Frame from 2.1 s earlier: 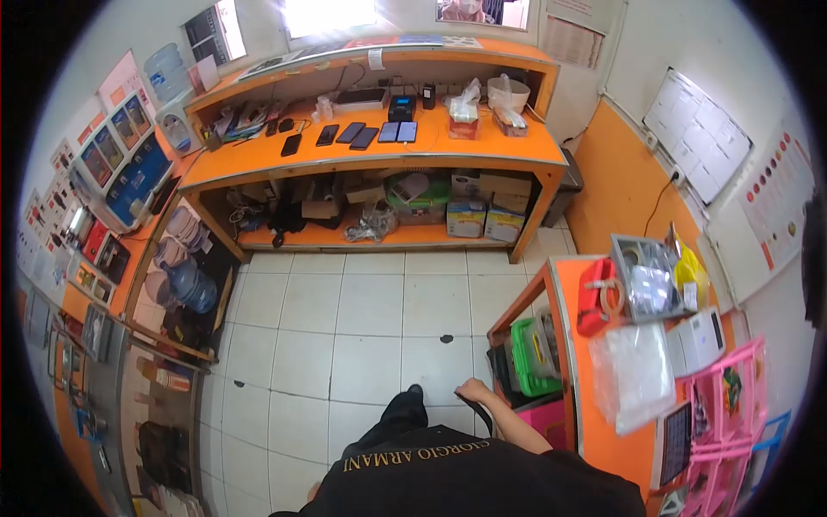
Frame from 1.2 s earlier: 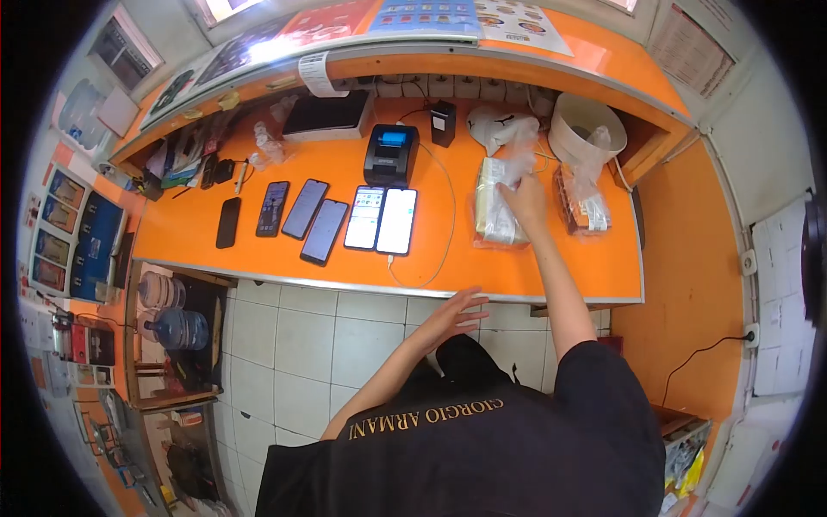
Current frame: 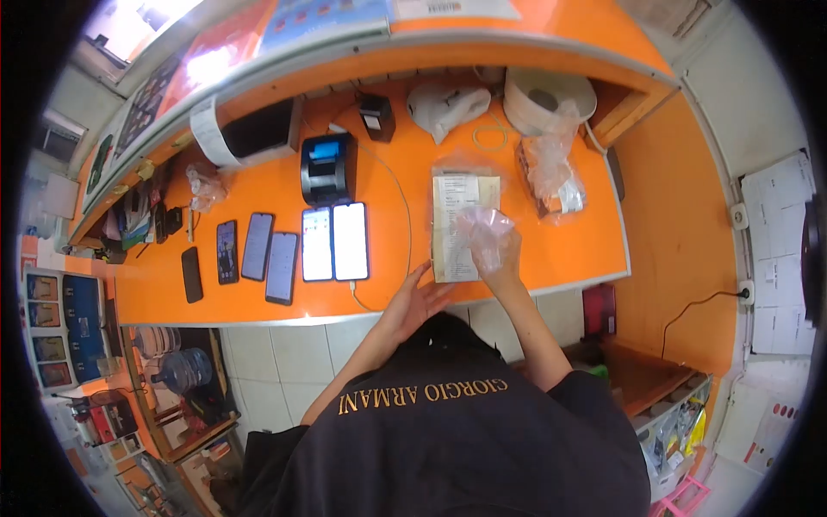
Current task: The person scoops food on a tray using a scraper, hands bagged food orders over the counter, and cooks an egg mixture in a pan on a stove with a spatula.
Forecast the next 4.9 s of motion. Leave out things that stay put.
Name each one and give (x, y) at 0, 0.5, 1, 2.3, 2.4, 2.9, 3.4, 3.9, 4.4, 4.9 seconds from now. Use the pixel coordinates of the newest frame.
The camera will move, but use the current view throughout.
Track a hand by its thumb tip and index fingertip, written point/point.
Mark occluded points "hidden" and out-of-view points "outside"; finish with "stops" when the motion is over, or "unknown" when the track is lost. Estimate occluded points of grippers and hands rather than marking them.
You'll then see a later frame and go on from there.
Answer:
red food box in a clear plastic bag: (467, 226) outside outside hidden hidden hidden hidden hidden hidden hidden
small dark food pack in a clear plastic bag: (550, 174) (550, 174) (550, 174) (431, 200) (394, 192) (337, 286) hidden hidden hidden hidden
left hand: (421, 263)/(438, 262) (389, 256)/(413, 260) (328, 277)/(346, 274) (384, 286)/(397, 281) (362, 290)/(374, 284) (324, 384)/(311, 372) (283, 496)/(272, 496) outside outside outside

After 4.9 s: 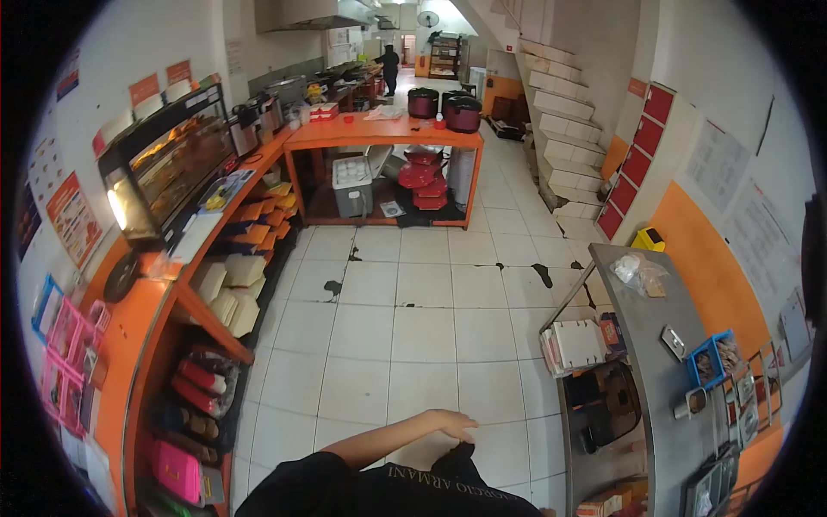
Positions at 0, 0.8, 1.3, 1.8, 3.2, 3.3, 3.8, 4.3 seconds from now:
left hand: (468, 439)/(472, 422) (409, 350)/(403, 359) (502, 212)/(499, 215) (472, 234)/(471, 242) (485, 114)/(485, 115) (480, 113)/(481, 115) (465, 99)/(465, 102) (441, 95)/(442, 98)
right hand: (529, 503)/(534, 501) (537, 286)/(538, 288) (555, 298)/(554, 303) (554, 207)/(555, 207) (487, 109)/(486, 108) (482, 108)/(480, 107) (467, 97)/(467, 96) (439, 92)/(438, 92)

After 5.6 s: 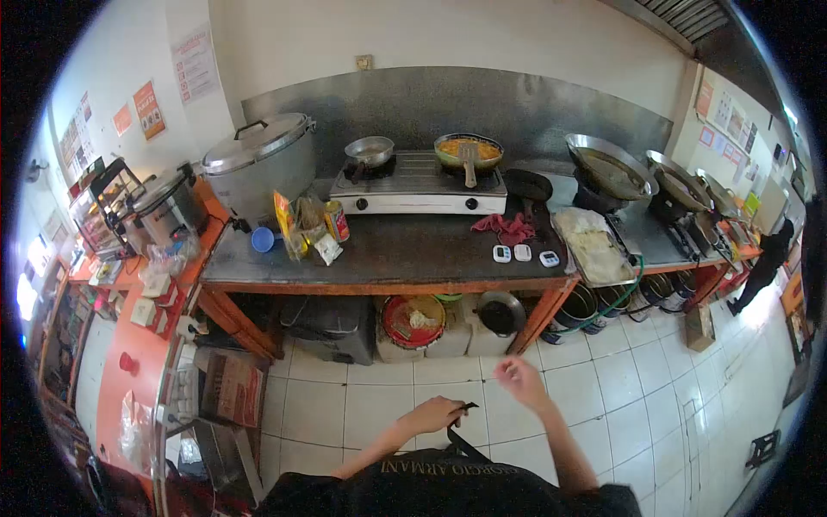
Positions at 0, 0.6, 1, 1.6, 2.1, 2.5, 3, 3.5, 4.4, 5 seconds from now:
gray slotted spatula: (469, 160) (467, 156) (471, 125) (487, 134) (470, 131) (459, 130) (482, 127) (477, 139) (464, 135) (472, 120)
left hand: (461, 412)/(461, 412) (428, 286)/(429, 285) (456, 206)/(461, 210) (476, 178)/(478, 181) (476, 176)/(477, 179) (471, 177)/(474, 180) (453, 178)/(457, 180) (449, 176)/(453, 179) (451, 181)/(442, 169) (451, 182)/(441, 168)
right hand: (498, 369)/(501, 366) (471, 179)/(485, 185) (500, 145)/(501, 144) (511, 151)/(514, 150) (495, 143)/(498, 145) (484, 141)/(487, 143) (501, 138)/(504, 141) (496, 150)/(493, 148) (494, 156)/(493, 151) (490, 128)/(488, 125)

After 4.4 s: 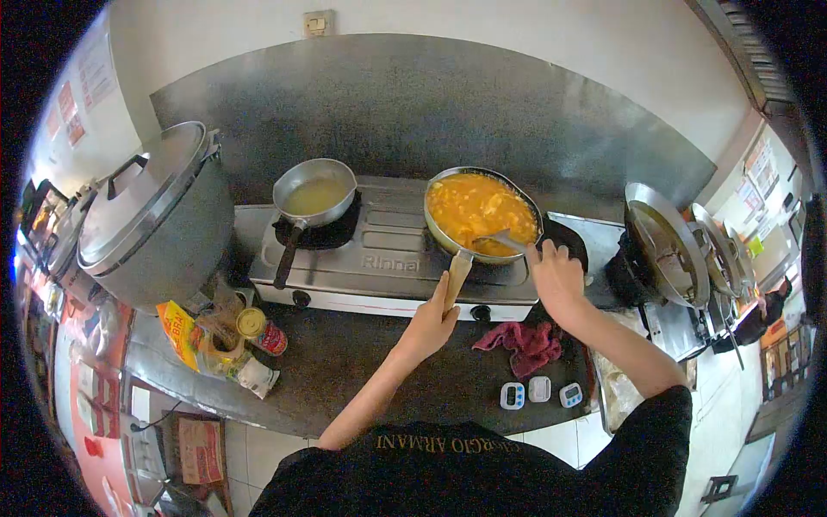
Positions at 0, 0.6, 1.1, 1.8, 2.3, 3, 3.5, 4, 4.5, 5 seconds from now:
gray slotted spatula: (507, 240) (518, 180) (505, 176) (527, 233) (479, 230) (522, 196) (498, 209) (514, 209) (491, 211) (477, 206)
right hand: (542, 261)/(542, 248) (540, 189)/(536, 179) (531, 177)/(532, 177) (550, 232)/(556, 236) (523, 239)/(528, 240) (548, 206)/(552, 205) (540, 222)/(535, 213) (552, 219)/(553, 217) (531, 212)/(531, 213) (509, 203)/(513, 203)

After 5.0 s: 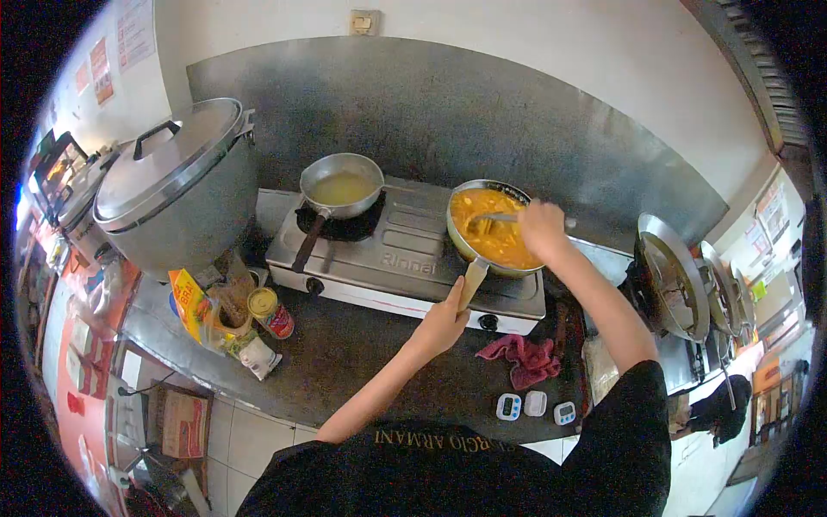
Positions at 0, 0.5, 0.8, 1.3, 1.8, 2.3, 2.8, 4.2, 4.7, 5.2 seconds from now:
gray slotted spatula: (499, 217) (521, 194) (543, 216) (536, 242) (516, 224) (496, 229) (546, 200) (523, 242) (521, 198) (528, 223)
right hand: (529, 218)/(533, 219) (543, 198)/(543, 196) (556, 210)/(559, 207) (560, 220)/(569, 219) (553, 211)/(557, 215) (524, 219)/(524, 216) (567, 202)/(567, 204) (552, 269)/(550, 253) (542, 202)/(540, 196) (555, 227)/(549, 222)

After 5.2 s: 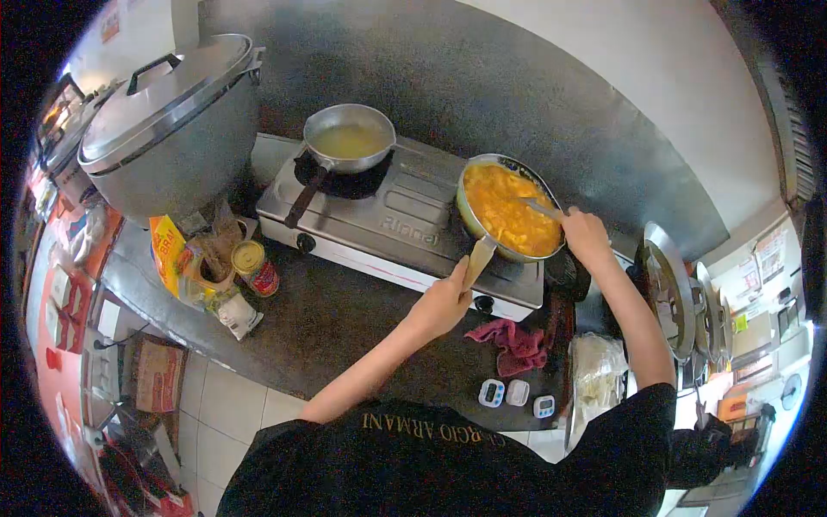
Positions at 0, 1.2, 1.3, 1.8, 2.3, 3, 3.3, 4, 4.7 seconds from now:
gray slotted spatula: (543, 209) (523, 230) (520, 218) (528, 200) (544, 243) (508, 216) (516, 193) (556, 233) (532, 246)
right hand: (570, 219)/(564, 213) (540, 259)/(542, 247) (536, 246)/(537, 238) (543, 220)/(545, 222) (573, 267)/(572, 258) (532, 241)/(530, 224) (529, 210)/(530, 207) (582, 255)/(581, 250) (552, 272)/(554, 258)

